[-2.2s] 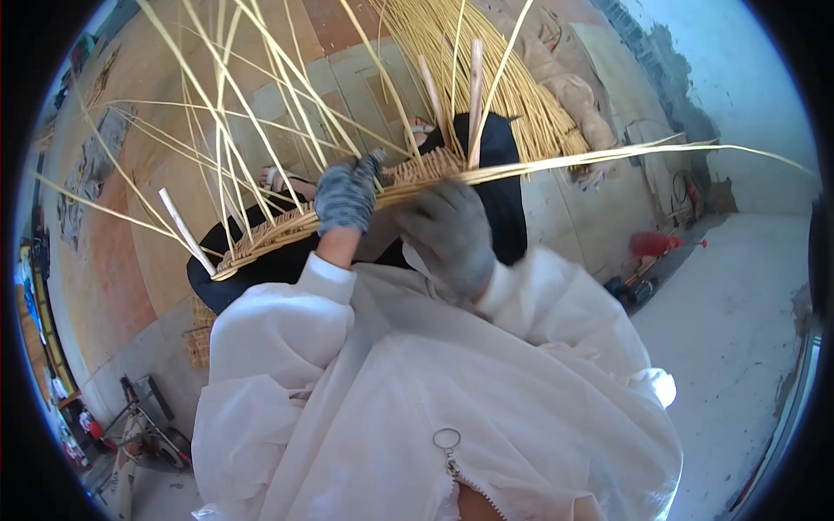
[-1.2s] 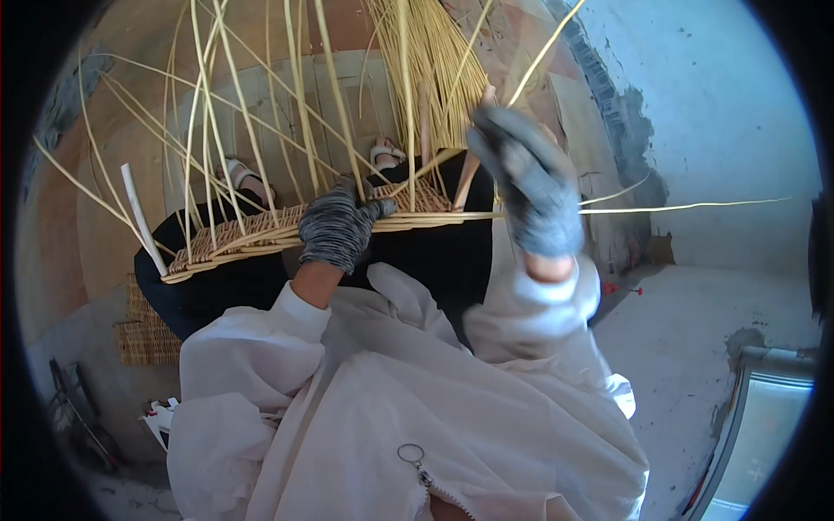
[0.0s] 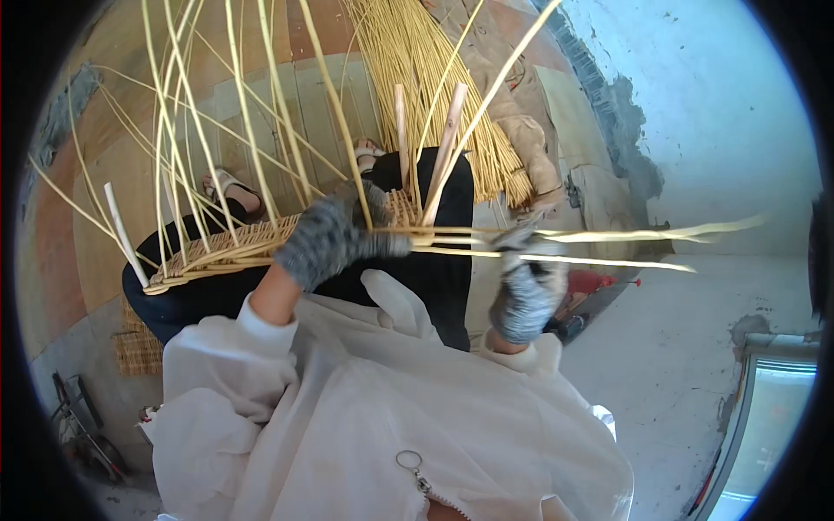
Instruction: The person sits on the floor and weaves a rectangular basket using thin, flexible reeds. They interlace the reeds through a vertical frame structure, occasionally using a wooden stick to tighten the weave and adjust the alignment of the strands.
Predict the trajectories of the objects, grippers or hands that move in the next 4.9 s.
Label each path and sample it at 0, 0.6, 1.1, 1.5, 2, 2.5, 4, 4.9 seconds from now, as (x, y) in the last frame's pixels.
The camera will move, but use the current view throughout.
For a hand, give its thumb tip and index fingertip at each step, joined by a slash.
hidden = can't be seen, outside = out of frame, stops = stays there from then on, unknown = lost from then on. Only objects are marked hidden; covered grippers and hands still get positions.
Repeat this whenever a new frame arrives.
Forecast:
partly woven rectangular reed basket: (289, 237) (295, 237) (298, 230) (294, 231) (293, 229) (287, 231) (309, 214) (323, 223)
left hand: (395, 221)/(380, 205) (397, 207)/(368, 174) (432, 228)/(399, 196) (429, 201)/(393, 190) (428, 183)/(406, 184) (433, 181)/(405, 179) (289, 218)/(300, 188) (319, 249)/(300, 234)
right hand: (500, 242)/(508, 231) (412, 176)/(421, 146) (407, 174)/(415, 167) (402, 172)/(411, 164) (408, 225)/(432, 197) (458, 222)/(455, 205) (354, 196)/(360, 133) (390, 188)/(377, 183)

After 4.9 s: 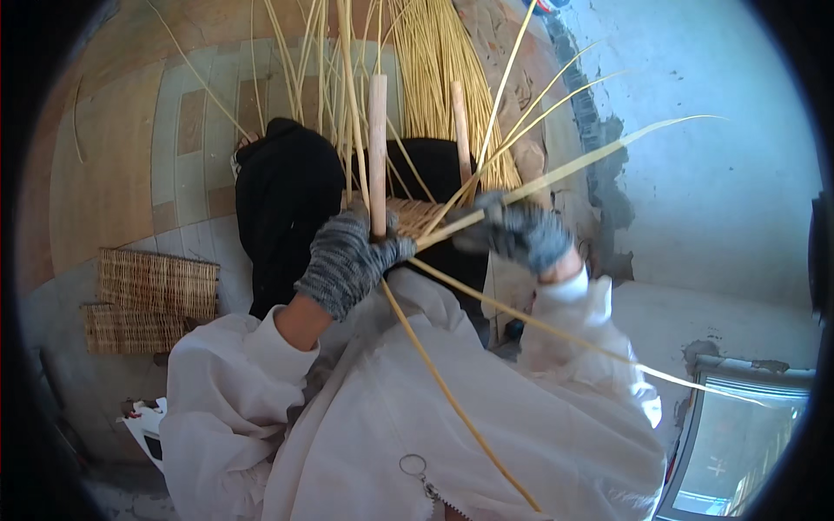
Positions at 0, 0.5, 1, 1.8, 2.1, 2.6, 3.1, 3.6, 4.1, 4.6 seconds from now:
partly woven rectangular reed basket: (410, 221) (407, 222) (411, 229) (412, 224) (416, 216) (416, 218) (400, 223) (401, 243) (382, 221) (380, 232)
left hand: (404, 246)/(382, 228) (411, 226)/(394, 215) (401, 208)/(382, 209) (398, 276)/(379, 237) (411, 250)/(382, 234) (407, 237)/(379, 227) (396, 231)/(366, 220) (378, 257)/(370, 248) (325, 218)/(332, 202) (353, 282)/(329, 231)
right hand: (491, 206)/(474, 198) (413, 126)/(409, 93) (433, 243)/(422, 201) (445, 250)/(448, 226) (487, 155)/(489, 107) (450, 96)/(468, 47) (421, 180)/(411, 176) (429, 265)/(430, 249) (412, 272)/(428, 232) (405, 294)/(437, 243)

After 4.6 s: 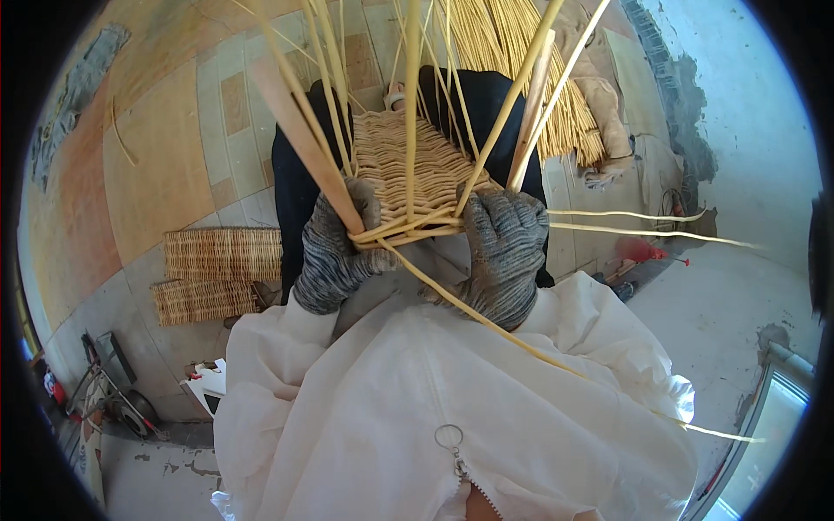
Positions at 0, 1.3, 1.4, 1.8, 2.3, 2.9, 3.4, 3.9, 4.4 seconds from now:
partly woven rectangular reed basket: (410, 182) (419, 163) (422, 165) (432, 174) (423, 162) (432, 163) (419, 171) (430, 177) (419, 164)
left hand: (380, 239)/(359, 187) (462, 188)/(433, 166) (456, 192)/(432, 168) (508, 260)/(484, 210) (457, 206)/(454, 172) (476, 213)/(466, 174) (493, 157)/(452, 160) (511, 165)/(464, 164) (512, 194)/(461, 188)
right hand: (444, 250)/(475, 191) (471, 84)/(502, 5) (488, 135)/(502, 58) (476, 153)/(483, 135) (470, 156)/(483, 142) (470, 153)/(479, 145) (465, 214)/(483, 180) (517, 218)/(513, 197) (510, 192)/(506, 176)

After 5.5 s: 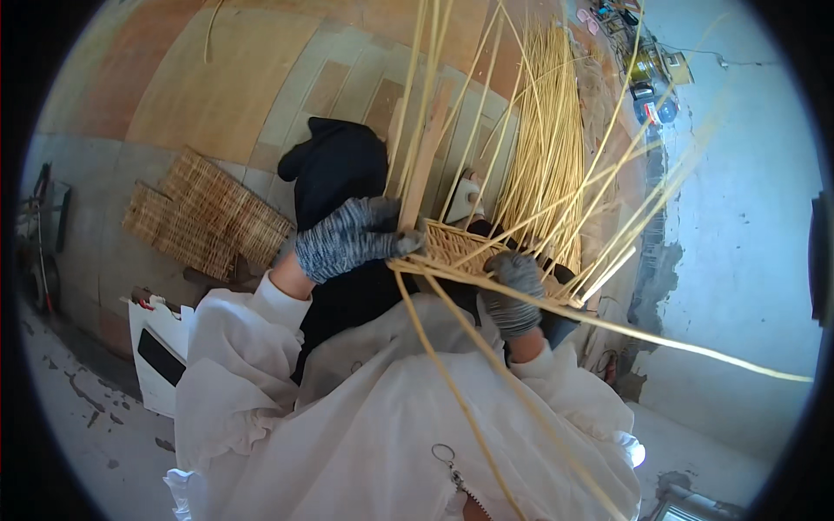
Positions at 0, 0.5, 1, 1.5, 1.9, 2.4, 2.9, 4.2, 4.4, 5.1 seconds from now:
partly woven rectangular reed basket: (476, 258) (447, 255) (439, 246) (451, 240) (439, 247) (440, 252) (454, 250) (460, 272) (458, 277) (444, 260)
left hand: (413, 242)/(417, 225) (353, 274)/(358, 248) (379, 259)/(362, 250) (383, 233)/(362, 229) (385, 224)/(364, 217) (335, 295)/(344, 251) (371, 276)/(356, 243) (361, 298)/(337, 273) (352, 295)/(338, 261) (339, 310)/(332, 220)
right hand: (483, 277)/(492, 257) (380, 321)/(357, 297) (488, 241)/(474, 225) (406, 118)/(386, 117) (411, 269)/(413, 237) (417, 297)/(414, 267) (503, 272)/(500, 246) (424, 312)/(430, 292) (416, 316)/(421, 297) (417, 302)/(433, 277)

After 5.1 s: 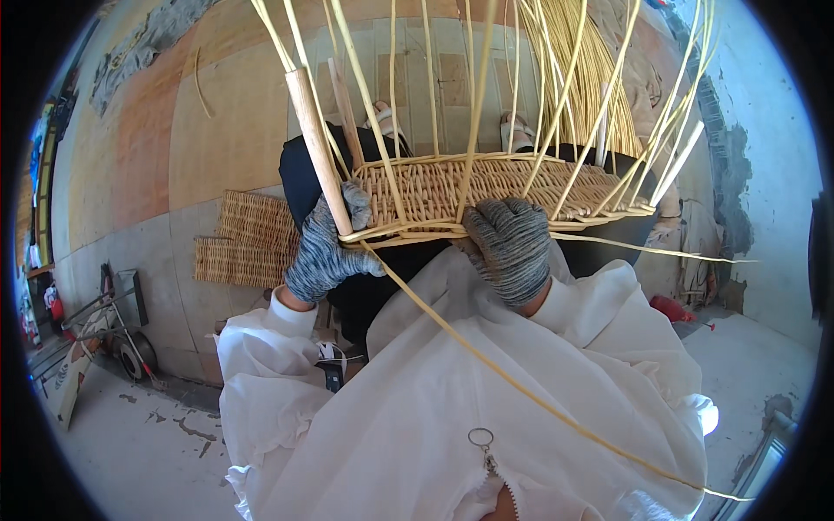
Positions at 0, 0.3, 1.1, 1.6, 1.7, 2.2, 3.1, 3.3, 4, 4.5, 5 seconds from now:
partly woven rectangular reed basket: (476, 195) (479, 195) (473, 190) (485, 179) (480, 180) (461, 180) (485, 174) (490, 172) (501, 163) (495, 170) (493, 164)
left hand: (384, 275)/(356, 195) (403, 241)/(358, 203) (425, 178)/(410, 178) (422, 189)/(419, 175) (424, 188)/(416, 176) (431, 177)/(416, 171) (356, 186)/(369, 166) (463, 181)/(444, 163) (449, 122)/(444, 125) (471, 160)/(453, 147) (478, 160)/(457, 145)
right hand: (465, 247)/(470, 216) (542, 239)/(538, 220) (521, 212)/(514, 210) (507, 177)/(499, 164) (491, 142)/(478, 107) (444, 94)/(425, 88) (478, 221)/(472, 194) (474, 211)/(474, 189) (487, 189)/(468, 187) (505, 60)/(497, 23) (483, 45)/(463, 50)

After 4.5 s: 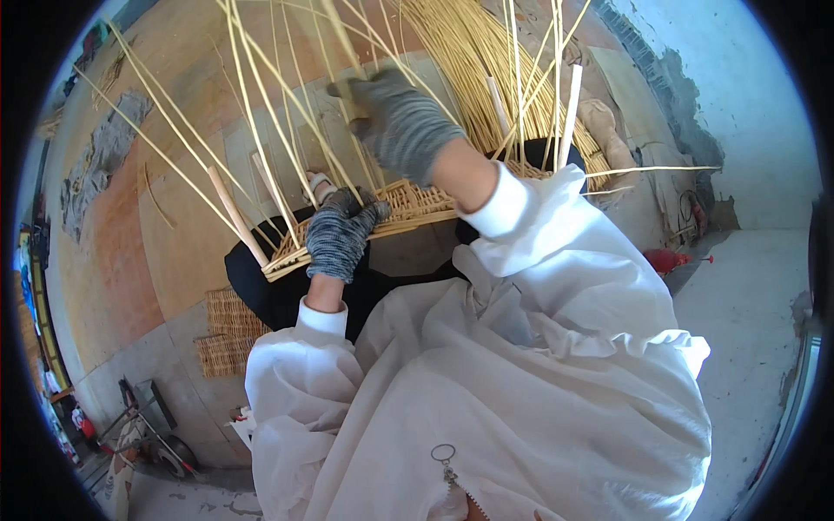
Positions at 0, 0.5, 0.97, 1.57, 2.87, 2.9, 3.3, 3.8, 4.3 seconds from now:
partly woven rectangular reed basket: (410, 208) (405, 205) (402, 208) (406, 191) (412, 205) (416, 199) (408, 208) (415, 204) (417, 204)
left hand: (384, 209)/(368, 202) (388, 207)/(369, 199) (334, 191)/(330, 180) (381, 158)/(360, 167) (409, 203)/(389, 163) (411, 203)/(389, 162) (442, 168)/(426, 165) (436, 157)/(430, 156) (447, 193)/(433, 181)
right hand: (370, 112)/(350, 80) (348, 105)/(335, 117) (419, 219)/(416, 205) (425, 229)/(424, 200) (382, 182)/(371, 128) (423, 197)/(409, 148) (459, 207)/(459, 193) (488, 219)/(480, 218) (502, 105)/(490, 92)

